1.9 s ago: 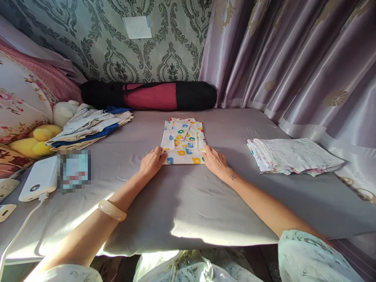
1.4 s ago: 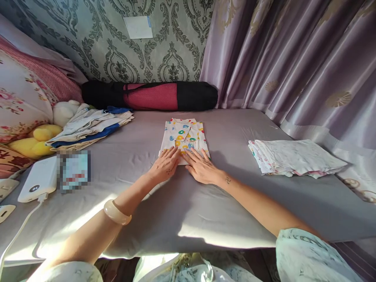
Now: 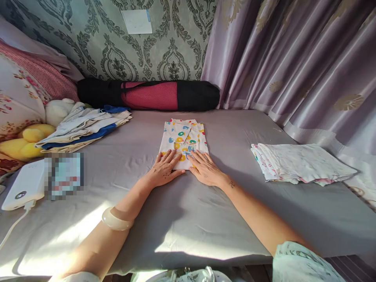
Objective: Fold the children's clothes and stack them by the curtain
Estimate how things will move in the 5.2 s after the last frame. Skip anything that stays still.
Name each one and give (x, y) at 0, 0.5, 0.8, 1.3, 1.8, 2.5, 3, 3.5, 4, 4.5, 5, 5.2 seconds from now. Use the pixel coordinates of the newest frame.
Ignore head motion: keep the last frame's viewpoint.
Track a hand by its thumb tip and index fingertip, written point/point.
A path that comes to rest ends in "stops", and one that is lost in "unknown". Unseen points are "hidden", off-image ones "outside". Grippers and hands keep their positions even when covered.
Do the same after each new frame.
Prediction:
white children's garment with colorful letters: (184, 144) (184, 144) (184, 144) (183, 144) (184, 142) (184, 155) (183, 158) (184, 149) stops
left hand: (183, 170)/(182, 154) (183, 173)/(185, 158) (183, 170)/(186, 165) (182, 164)/(183, 164) (160, 163)/(171, 156) (157, 177)/(165, 178) (160, 160)/(160, 159) (163, 140)/(163, 143) (165, 136)/(165, 137) (165, 139)/(164, 139) (164, 140)/(163, 138) (169, 137)/(167, 136)
right hand: (190, 168)/(187, 156) (190, 168)/(187, 156) (186, 171)/(183, 159) (191, 166)/(184, 157) (208, 160)/(194, 154) (216, 175)/(200, 175) (207, 156)/(212, 159) (204, 142)/(204, 144) (201, 140)/(203, 138) (206, 141)/(207, 138) (206, 141)/(206, 139) (203, 138)/(204, 135)

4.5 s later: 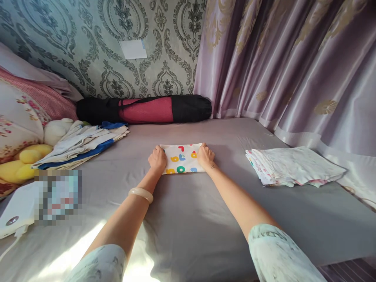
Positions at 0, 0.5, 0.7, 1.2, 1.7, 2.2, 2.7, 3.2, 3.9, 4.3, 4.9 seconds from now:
left hand: (161, 151)/(161, 151) (161, 152)/(160, 150) (166, 149)/(164, 148) (176, 153)/(174, 146) (177, 154)/(174, 148) (177, 154)/(171, 147) (171, 153)/(165, 147) (163, 148)/(163, 145) (156, 146)/(159, 144) (154, 147)/(158, 144) (152, 149)/(156, 144)
right hand: (202, 150)/(203, 147) (202, 150)/(202, 148) (199, 147)/(200, 145) (180, 156)/(178, 147) (180, 156)/(179, 148) (185, 153)/(189, 146) (191, 151)/(197, 144) (188, 151)/(193, 144) (172, 157)/(177, 149) (164, 156)/(169, 148) (160, 154)/(164, 147)

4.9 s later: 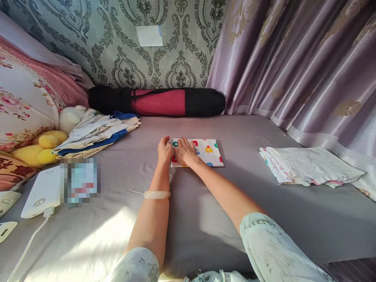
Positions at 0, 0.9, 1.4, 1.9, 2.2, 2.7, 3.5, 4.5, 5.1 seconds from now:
left hand: (167, 142)/(170, 137) (179, 142)/(182, 136) (189, 148)/(189, 143) (189, 148)/(188, 143) (188, 148)/(187, 143) (186, 147)/(183, 142) (195, 156)/(193, 149) (192, 148)/(189, 142) (181, 144)/(183, 141)
right hand: (175, 147)/(177, 140) (190, 147)/(190, 139) (192, 149)/(190, 142) (198, 147)/(198, 141) (198, 147)/(198, 141) (205, 146)/(208, 140) (199, 155)/(197, 146) (200, 148)/(200, 141) (207, 145)/(203, 142)

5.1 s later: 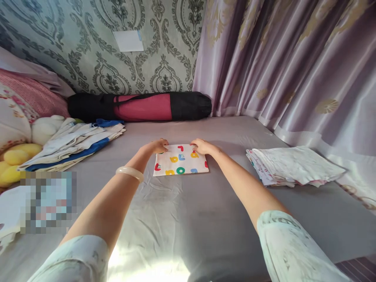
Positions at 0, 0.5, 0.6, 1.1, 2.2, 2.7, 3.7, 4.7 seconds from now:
white children's garment with colorful letters: (181, 160) (181, 160) (181, 160) (181, 159) (180, 148) (181, 154) stops
left hand: (166, 150)/(169, 147) (166, 152)/(165, 149) (166, 152)/(165, 150) (167, 150)/(165, 148) (157, 152)/(166, 151) (153, 169)/(166, 165) (180, 153)/(177, 146) (179, 148)/(179, 143)
right hand: (194, 149)/(190, 146) (196, 153)/(196, 149) (196, 153)/(195, 148) (195, 152)/(193, 147) (203, 148)/(196, 150) (208, 161)/(196, 160) (183, 153)/(182, 145) (182, 149)/(180, 142)

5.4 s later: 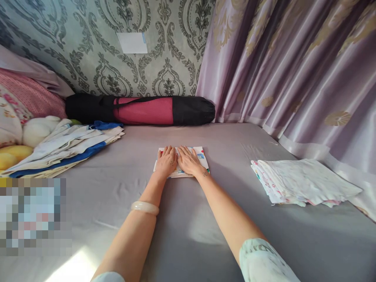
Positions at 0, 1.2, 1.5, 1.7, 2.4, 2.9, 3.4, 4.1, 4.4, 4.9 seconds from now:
left hand: (176, 154)/(176, 149) (177, 155)/(173, 148) (176, 155)/(173, 149) (174, 154)/(170, 148) (170, 152)/(168, 148) (159, 151)/(161, 145) (155, 150)/(158, 145) (150, 151)/(153, 144) (150, 151)/(153, 144) (161, 149)/(164, 142)
right hand: (180, 156)/(178, 148) (189, 154)/(191, 147) (189, 155)/(191, 148) (191, 153)/(194, 147) (193, 154)/(196, 147) (186, 155)/(188, 148) (175, 154)/(178, 147) (166, 156)/(168, 149) (155, 162)/(158, 152) (172, 155)/(173, 147)

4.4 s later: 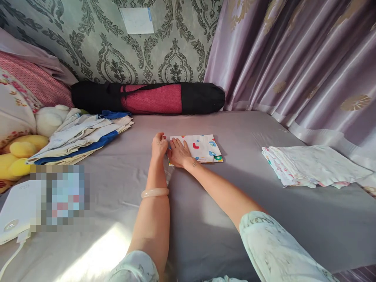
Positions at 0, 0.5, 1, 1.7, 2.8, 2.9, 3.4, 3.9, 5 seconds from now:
left hand: (163, 140)/(164, 133) (174, 137)/(176, 130) (189, 145)/(190, 140) (188, 144)/(184, 138) (187, 143)/(181, 139) (188, 143)/(183, 139) (192, 150)/(188, 144) (171, 145)/(168, 146) (175, 146)/(171, 146)
right hand: (168, 149)/(170, 141) (185, 142)/(185, 135) (194, 144)/(191, 137) (198, 143)/(199, 136) (202, 143)/(204, 136) (199, 144)/(201, 137) (196, 150)/(197, 142) (218, 141)/(216, 146) (211, 147)/(211, 146)

